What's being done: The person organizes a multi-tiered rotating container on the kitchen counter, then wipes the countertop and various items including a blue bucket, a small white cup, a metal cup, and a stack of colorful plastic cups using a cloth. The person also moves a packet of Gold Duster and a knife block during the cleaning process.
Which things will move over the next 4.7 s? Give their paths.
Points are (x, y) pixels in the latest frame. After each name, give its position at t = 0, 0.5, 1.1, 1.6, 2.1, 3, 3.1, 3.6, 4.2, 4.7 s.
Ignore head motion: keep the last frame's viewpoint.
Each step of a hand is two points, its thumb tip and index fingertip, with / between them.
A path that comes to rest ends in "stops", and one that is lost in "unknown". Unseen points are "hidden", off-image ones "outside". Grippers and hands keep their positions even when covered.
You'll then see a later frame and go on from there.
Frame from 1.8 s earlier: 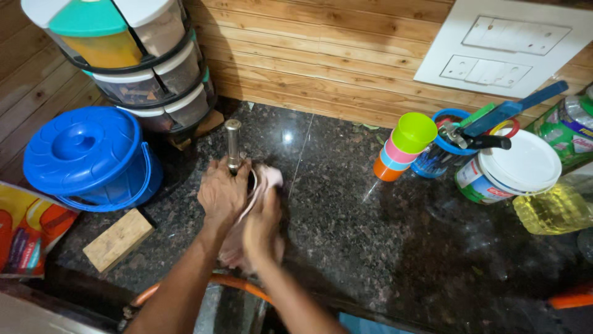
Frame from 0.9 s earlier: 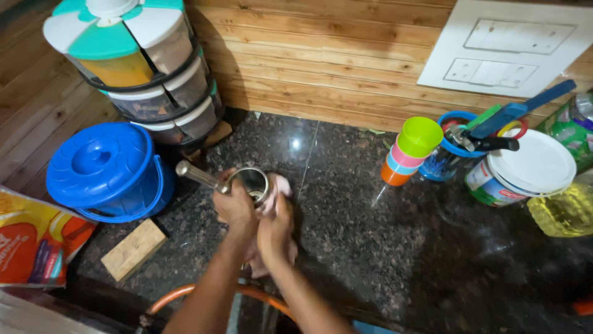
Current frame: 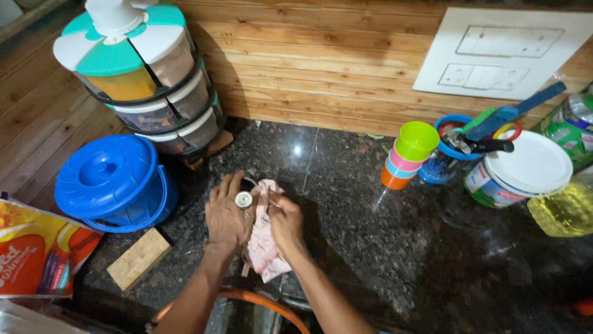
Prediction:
pink checked cloth: (264, 237) (258, 252) (254, 236) (261, 231) (263, 221) (255, 247) (250, 251) (264, 254) (265, 242) (253, 230)
left hand: (257, 192)/(241, 170) (259, 184)/(243, 180) (240, 177)/(227, 183) (241, 174)/(234, 174) (236, 172)/(230, 180) (234, 172)/(226, 181) (234, 174)/(227, 181) (239, 178)/(236, 177) (238, 172)/(238, 181) (235, 168)/(223, 169)
right hand: (273, 206)/(267, 190) (269, 217)/(266, 199) (272, 201)/(271, 195) (268, 186)/(264, 175) (262, 205)/(265, 201) (267, 214)/(266, 207) (270, 204)/(269, 203) (271, 191)/(268, 191) (270, 197)/(269, 192) (258, 206)/(253, 196)

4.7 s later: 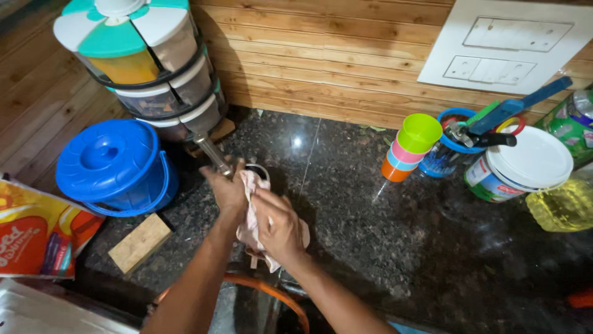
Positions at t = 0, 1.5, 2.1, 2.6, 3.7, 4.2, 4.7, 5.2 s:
steel mortar with pestle: (255, 176) (253, 196) (210, 196) (149, 215) (117, 222) (114, 214) (101, 201) (88, 204)
pink checked cloth: (254, 223) (275, 226) (259, 216) (190, 233) stops
wooden block: (140, 243) (140, 243) (140, 243) (140, 243) (105, 260) (111, 251) (120, 226) (129, 217)
left hand: (239, 160)/(226, 161) (232, 173)/(242, 175) (188, 172)/(195, 175) (111, 197)/(121, 199) (72, 206)/(77, 213) (75, 215)/(68, 212) (90, 222)/(16, 206) (97, 230)/(78, 219)
right hand: (262, 199)/(258, 189) (290, 183)/(273, 188) (249, 181)/(252, 180) (144, 248)/(149, 225) (108, 250)/(119, 229) (108, 239)/(118, 226) (117, 230)/(126, 223) (135, 211)/(140, 213)

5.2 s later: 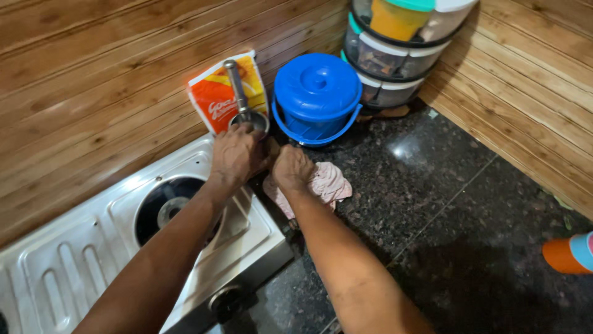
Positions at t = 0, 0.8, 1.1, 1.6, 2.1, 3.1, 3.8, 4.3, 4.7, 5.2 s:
steel mortar with pestle: (251, 125) (233, 130) stops
pink checked cloth: (320, 186) (297, 184) (366, 171) (487, 242) (586, 328) (587, 219) outside (546, 208) (506, 210) (541, 196)
wooden block: (269, 153) (250, 156) (243, 157) stops
stack of colorful plastic cups: (573, 253) (573, 253) (573, 253) (573, 253) outside (451, 169) (434, 140) (440, 132) (453, 106) (446, 158)
left hand: (269, 154)/(262, 138) (284, 137)/(277, 138) (357, 131)/(371, 124) (480, 217)/(485, 209) outside/(581, 205) (505, 161)/(505, 142) (451, 108)/(499, 132) (458, 117)/(476, 117) (522, 104)/(454, 68) (490, 197)/(483, 160)
right hand: (285, 153)/(284, 156) (300, 134)/(304, 135) (383, 115)/(392, 107) (501, 246)/(541, 214) outside (558, 186)/(567, 160) (562, 202)/outside (592, 189)/outside (532, 190)/(513, 165) (516, 162)/(509, 130)

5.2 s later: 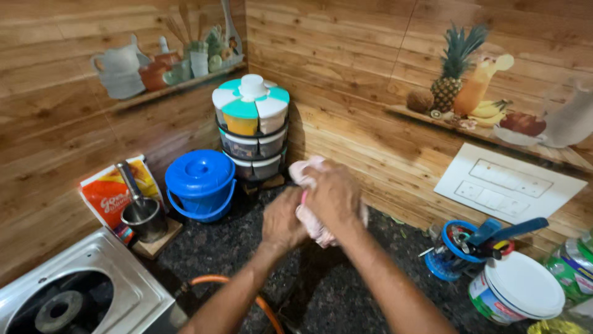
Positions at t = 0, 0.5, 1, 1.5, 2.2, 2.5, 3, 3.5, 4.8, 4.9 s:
pink checked cloth: (315, 204) (322, 201) (301, 201) (259, 235) (270, 155) (282, 229) (274, 205) stops
stack of colorful plastic cups: (304, 197) (281, 171) (282, 176) (272, 167) (266, 130) (245, 127) (260, 74) (264, 14) (250, 41) (253, 46)
left hand: (317, 215)/(308, 192) (279, 155)/(283, 155) (273, 157)/(285, 157) (252, 149)/(260, 142) (271, 158)/(260, 143) (239, 109)/(227, 100) (248, 57)/(246, 36) (239, 31)/(240, 22) (228, 51)/(231, 37) (229, 52)/(231, 37)
right hand: (309, 189)/(303, 172) (338, 162)/(338, 154) (301, 158)/(304, 149) (302, 181)/(283, 175) (256, 178)/(255, 169) (283, 209)/(287, 188) (245, 89)/(281, 54) (248, 21)/outside (261, 47)/(275, 25) (266, 52)/(278, 30)

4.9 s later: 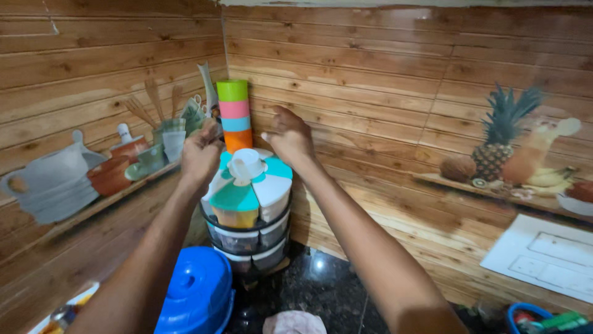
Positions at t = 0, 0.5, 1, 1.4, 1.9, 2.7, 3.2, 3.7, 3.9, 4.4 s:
pink checked cloth: (295, 324) outside outside outside outside outside (357, 323) outside (430, 316) outside
blue utensil holder with knives: (533, 320) (533, 320) (533, 320) (533, 320) outside (336, 277) (312, 282) stops
left hand: (222, 143)/(223, 124) (308, 269)/(301, 254) (392, 325)/(388, 323) outside/(497, 314) outside/(507, 324) (346, 292)/(325, 275) (334, 318)/(317, 301) (352, 315)/(341, 299) (381, 330)/(370, 309) outside/(376, 318)
right hand: (264, 135)/(275, 109) outside/(296, 328) outside outside outside outside outside/(356, 330) outside (424, 332)/(426, 310) outside

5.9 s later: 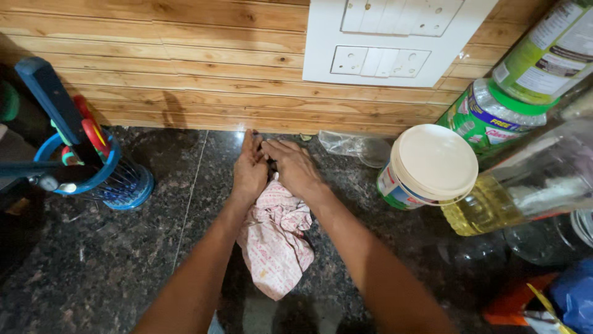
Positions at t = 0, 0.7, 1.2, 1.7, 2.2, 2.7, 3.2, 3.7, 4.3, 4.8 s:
pink checked cloth: (275, 237) (275, 237) (275, 237) (275, 237) (266, 240) (243, 235) (243, 235) (243, 235) hidden hidden
small green leaf scraps: (304, 138) (321, 153) (326, 194) (309, 200) (310, 217) (311, 234) (317, 224) (357, 205) hidden hidden
left hand: (263, 157)/(246, 128) (315, 144)/(318, 126) (304, 148)/(313, 133) (299, 197)/(307, 167) (253, 220)/(249, 193) (300, 256)/(308, 227) (317, 233)/(315, 216) (355, 206)/(363, 193) unknown
right hand: (282, 164)/(265, 145) (327, 157)/(324, 150) (342, 181)/(331, 169) (317, 204)/(312, 176) (328, 229)/(312, 213) (324, 253)/(314, 235) (315, 219)/(314, 213) (356, 198)/(355, 187) unknown

